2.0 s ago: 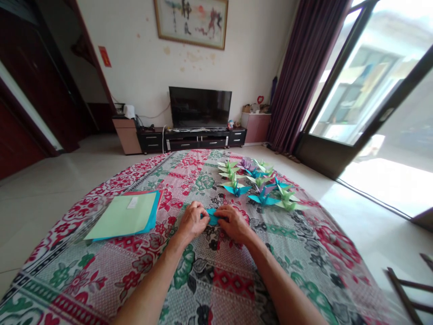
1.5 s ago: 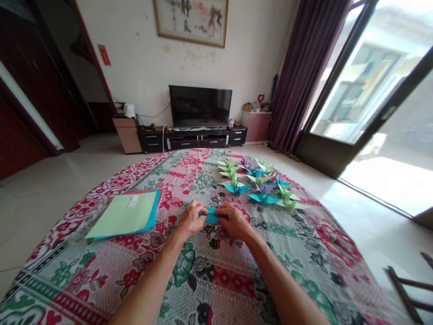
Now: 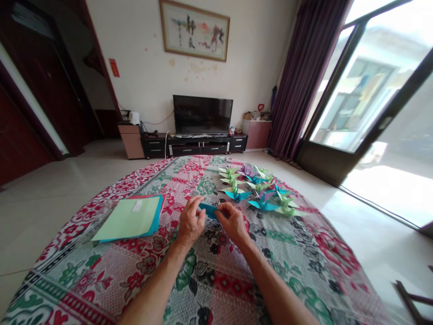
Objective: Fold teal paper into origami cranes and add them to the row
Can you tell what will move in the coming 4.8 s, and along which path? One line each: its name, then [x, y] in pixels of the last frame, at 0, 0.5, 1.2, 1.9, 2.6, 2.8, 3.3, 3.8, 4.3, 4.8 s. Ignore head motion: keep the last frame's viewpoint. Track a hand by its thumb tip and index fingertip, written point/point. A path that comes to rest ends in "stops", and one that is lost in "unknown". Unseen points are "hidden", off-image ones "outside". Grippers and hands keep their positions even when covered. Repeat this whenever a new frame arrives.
teal folded origami paper: [210, 211] [214, 216] stops
left hand: [203, 209]/[205, 199] [208, 221]/[215, 216] [210, 225]/[213, 230] [209, 220]/[209, 228] [205, 218]/[209, 211] [206, 218]/[209, 210] [208, 219]/[208, 222] stops
right hand: [217, 212]/[218, 212] [222, 220]/[218, 221] [222, 230]/[216, 228] [220, 222]/[217, 227] stops

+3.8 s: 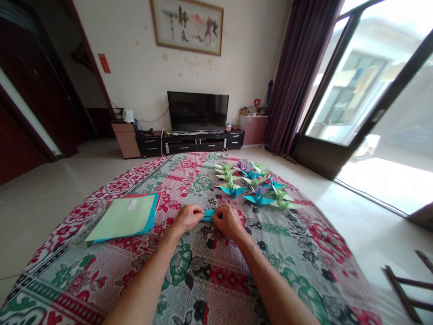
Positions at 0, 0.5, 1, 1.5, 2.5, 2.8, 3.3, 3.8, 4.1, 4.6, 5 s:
right hand: [216, 216]/[215, 220] [217, 216]/[216, 221] [217, 216]/[216, 221] [231, 210]/[224, 209] [225, 217]/[224, 225] [220, 215]/[224, 223] [219, 217]/[223, 221] [219, 217]/[219, 218] [214, 219]/[219, 216] [223, 219]/[220, 216] [216, 215]/[211, 206]

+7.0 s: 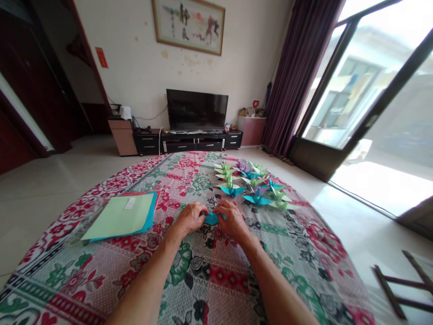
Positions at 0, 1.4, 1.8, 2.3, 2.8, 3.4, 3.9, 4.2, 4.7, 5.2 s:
left hand: [203, 216]/[208, 215] [204, 221]/[207, 221] [205, 219]/[206, 223] [206, 216]/[200, 223] [207, 216]/[207, 217] stops
right hand: [220, 216]/[212, 215] [216, 217]/[214, 222] [215, 217]/[212, 221] [215, 216]/[213, 220] [216, 216]/[213, 220] [221, 214]/[215, 214] [229, 217]/[219, 218] [229, 218]/[219, 220] [228, 219]/[219, 223] [218, 216]/[220, 222]

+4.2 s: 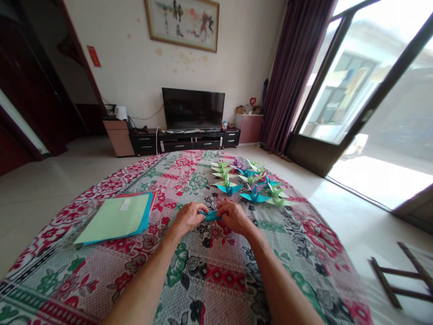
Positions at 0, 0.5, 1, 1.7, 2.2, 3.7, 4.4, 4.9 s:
teal folded origami paper: [211, 216] [212, 215] [210, 215] [210, 215] [208, 217] [208, 216] [211, 196] [205, 203]
left hand: [203, 217]/[207, 213] [204, 217]/[207, 215] [204, 217]/[206, 215] [204, 217]/[206, 215] [203, 216]/[206, 215] [199, 217]/[204, 213] [199, 197]/[201, 197] [205, 201]/[205, 205]
right hand: [226, 216]/[216, 218] [225, 217]/[216, 221] [214, 215]/[217, 221] [214, 216]/[214, 216] [212, 217]/[209, 218] [216, 218]/[211, 208] [215, 204]/[214, 201] [210, 204]/[208, 202]

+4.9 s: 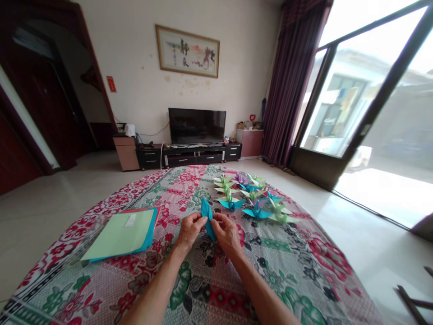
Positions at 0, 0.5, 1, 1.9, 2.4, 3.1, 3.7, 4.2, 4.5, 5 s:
left hand: [207, 217]/[207, 221] [207, 219]/[208, 223] [207, 219]/[208, 223] [210, 219]/[214, 217] [210, 219]/[213, 214] [209, 221]/[214, 219] [210, 223]/[214, 219] [207, 222]/[211, 215] stops

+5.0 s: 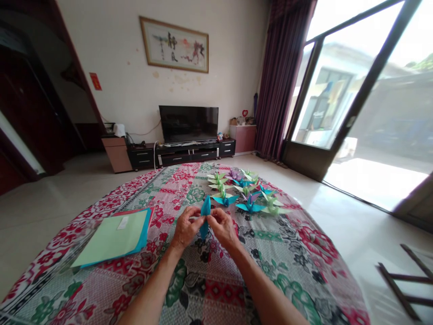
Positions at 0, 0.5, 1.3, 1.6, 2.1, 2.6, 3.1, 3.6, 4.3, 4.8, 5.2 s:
right hand: [209, 217]/[208, 219] [212, 217]/[211, 215] [209, 217]/[209, 216] [211, 217]/[211, 216] [211, 215]/[214, 214] [210, 215]/[210, 208] [208, 217]/[208, 214] [204, 223]/[204, 220] [203, 220]/[203, 225] [206, 218]/[209, 224] [205, 219]/[208, 224]

